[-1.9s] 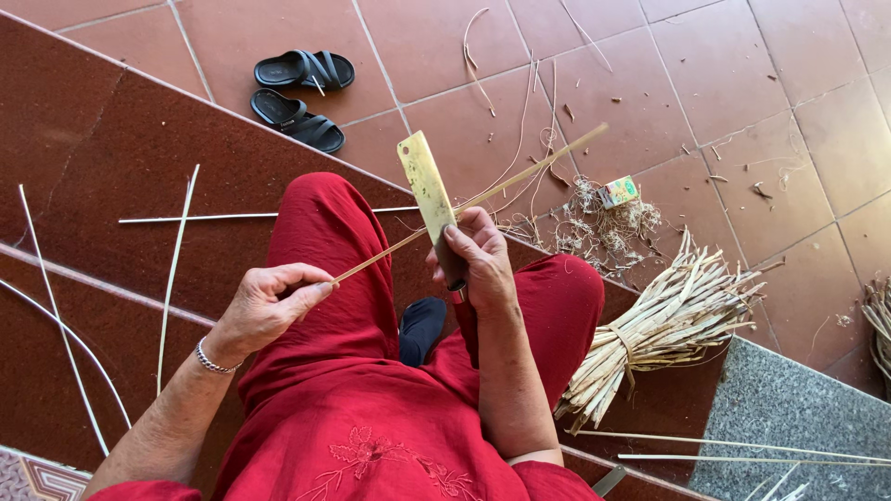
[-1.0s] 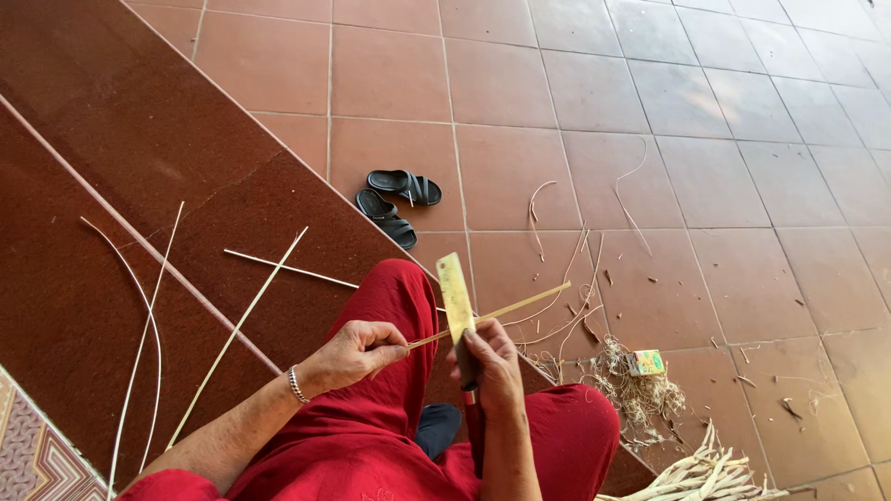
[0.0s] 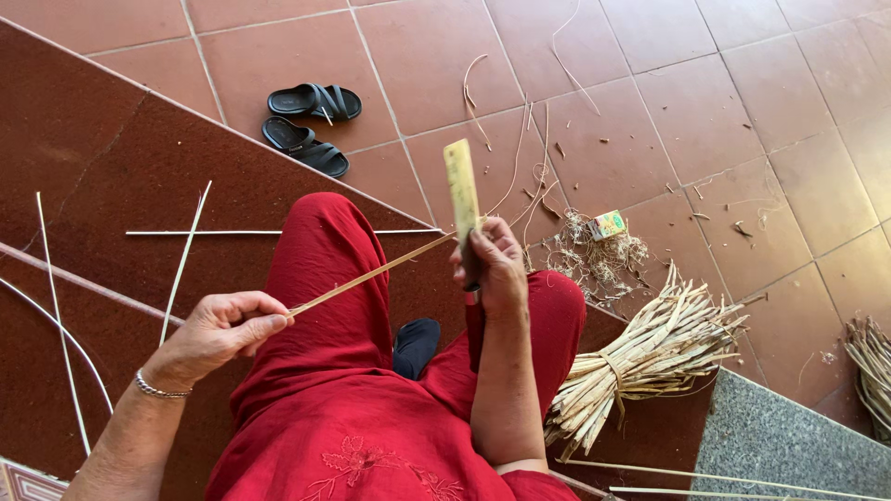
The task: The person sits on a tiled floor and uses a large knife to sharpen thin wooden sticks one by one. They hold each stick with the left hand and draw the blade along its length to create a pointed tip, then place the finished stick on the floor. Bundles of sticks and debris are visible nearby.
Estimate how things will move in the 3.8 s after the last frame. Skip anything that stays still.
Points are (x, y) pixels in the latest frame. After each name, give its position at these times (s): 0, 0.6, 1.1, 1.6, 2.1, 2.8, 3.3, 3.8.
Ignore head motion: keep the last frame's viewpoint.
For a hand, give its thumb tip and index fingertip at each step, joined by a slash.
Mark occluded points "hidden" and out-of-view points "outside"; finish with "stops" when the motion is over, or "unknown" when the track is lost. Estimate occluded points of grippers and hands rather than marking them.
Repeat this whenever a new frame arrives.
large cleaver knife: (469, 239) (403, 255) (418, 251) (469, 231) (495, 232) (420, 242) (480, 230) (435, 241)
long tan wooden strip: (271, 320) (300, 284) (315, 288) (266, 309) (190, 166) (387, 210) (449, 200) (436, 210)
left hand: (281, 323)/(293, 322) (349, 259)/(353, 250) (341, 281)/(347, 278) (262, 312)/(272, 307) (178, 225)/(169, 226) (370, 194)/(375, 188) (364, 222)/(353, 180) (377, 242)/(378, 236)
right hand: (477, 232)/(476, 230) (411, 252)/(400, 226) (426, 238)/(421, 239) (477, 220)/(474, 215) (506, 211)/(498, 197) (422, 228)/(414, 199) (488, 214)/(480, 193) (440, 233)/(434, 204)

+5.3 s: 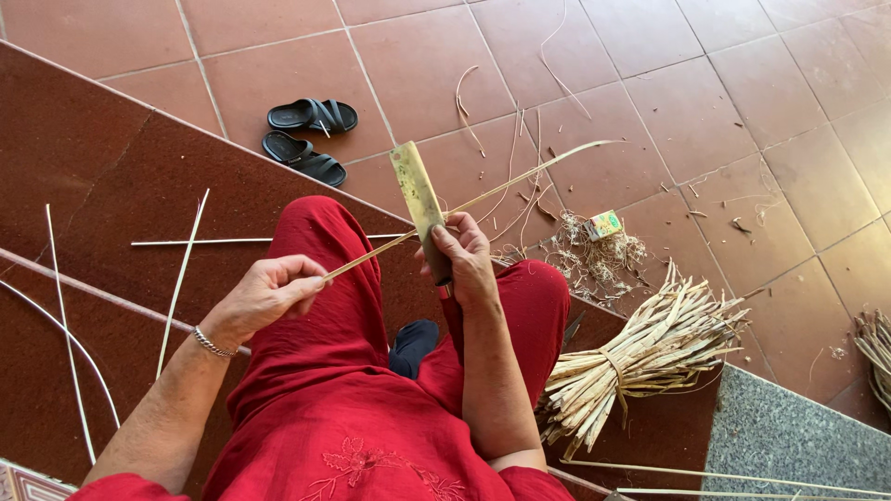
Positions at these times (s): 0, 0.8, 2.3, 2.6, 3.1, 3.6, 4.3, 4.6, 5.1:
large cleaver knife: (432, 234) (420, 241) (467, 230) (497, 215) (494, 220) (508, 248) (511, 324) (507, 276) (527, 320)
long tan wooden strip: (383, 249) (338, 282) (246, 322) (89, 297) (115, 347) (132, 345) (132, 345) hidden hidden
straight pale wooden strip: (278, 239) (278, 239) (278, 239) (278, 239) (278, 239) (278, 239) (274, 239) (324, 181) (385, 186)
left hand: (325, 280)/(332, 284) (319, 293)/(326, 300) (268, 315)/(278, 316) (91, 290)/(95, 285) (133, 362)/(99, 362) (293, 259)/(294, 260) (326, 218)/(330, 214) (379, 157)/(379, 154) (413, 188)/(409, 183)
right hand: (438, 225)/(439, 221) (430, 233)/(429, 228) (473, 218)/(471, 207) (504, 207)/(504, 194) (495, 205)/(495, 198) (506, 222)/(504, 218) (519, 263)/(511, 252) (522, 262)/(491, 231) (567, 303)/(525, 267)

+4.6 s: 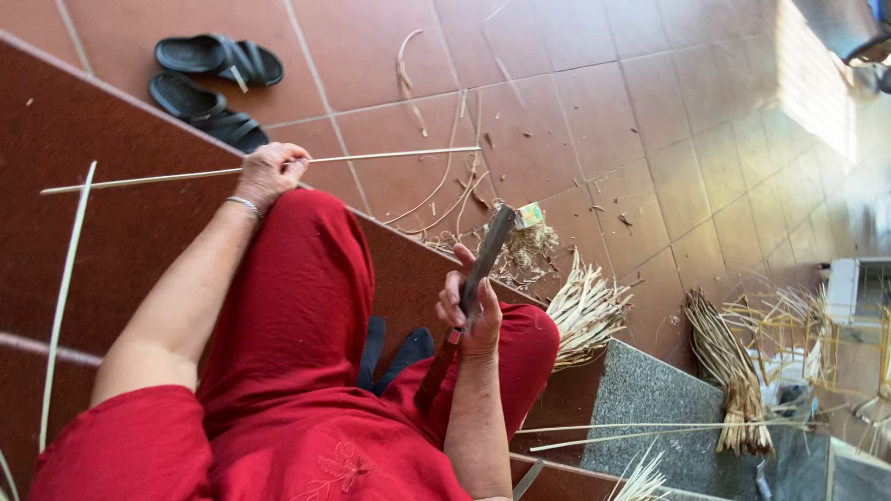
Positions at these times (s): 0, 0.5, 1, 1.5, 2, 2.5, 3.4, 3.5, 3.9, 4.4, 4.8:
large cleaver knife: (473, 285) (488, 326) (484, 312) (478, 320) (490, 325) (486, 342) (482, 347) (481, 348) (477, 356) (473, 352) (496, 369)
straight pale wooden strip: (267, 167) (346, 183) (370, 221) (363, 219) (373, 238) (382, 247) (383, 249) (380, 247) (379, 251) (367, 258) (393, 268)
left hand: (331, 140)/(331, 136) (373, 182)/(366, 175) (424, 236)/(429, 231) (451, 268)/(451, 263) (448, 307)/(448, 301) (450, 318)/(454, 314) (449, 329)/(446, 323) (448, 332)/(446, 325) (442, 344)/(442, 337) (437, 349)/(436, 342) (442, 354)/(452, 341)
right hand: (490, 274)/(457, 238) (526, 311)/(486, 274) (514, 306)/(471, 302) (505, 337)/(462, 295) (512, 349)/(471, 302) (503, 367)/(458, 321) (499, 378)/(456, 330) (497, 381)/(455, 333) (492, 388)/(453, 339) (492, 384)/(450, 340) (515, 402)/(474, 344)

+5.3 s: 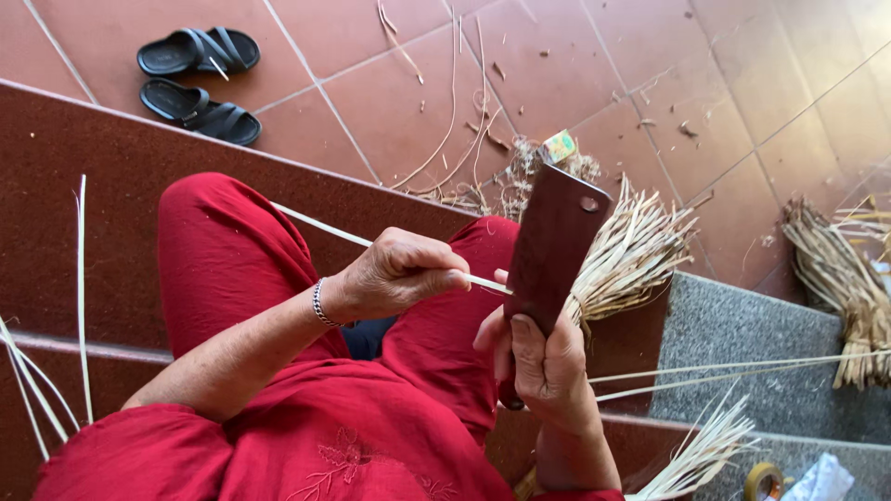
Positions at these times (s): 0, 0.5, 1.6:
large cleaver knife: (546, 271) (539, 154) (486, 163)
straight pale wooden strip: (376, 246) (372, 216) (372, 210)
left hand: (461, 282)/(464, 280) (459, 218)/(469, 220) (442, 199)/(462, 192)
right hand: (521, 320)/(508, 280) (531, 243)/(506, 192) (474, 223)/(452, 202)

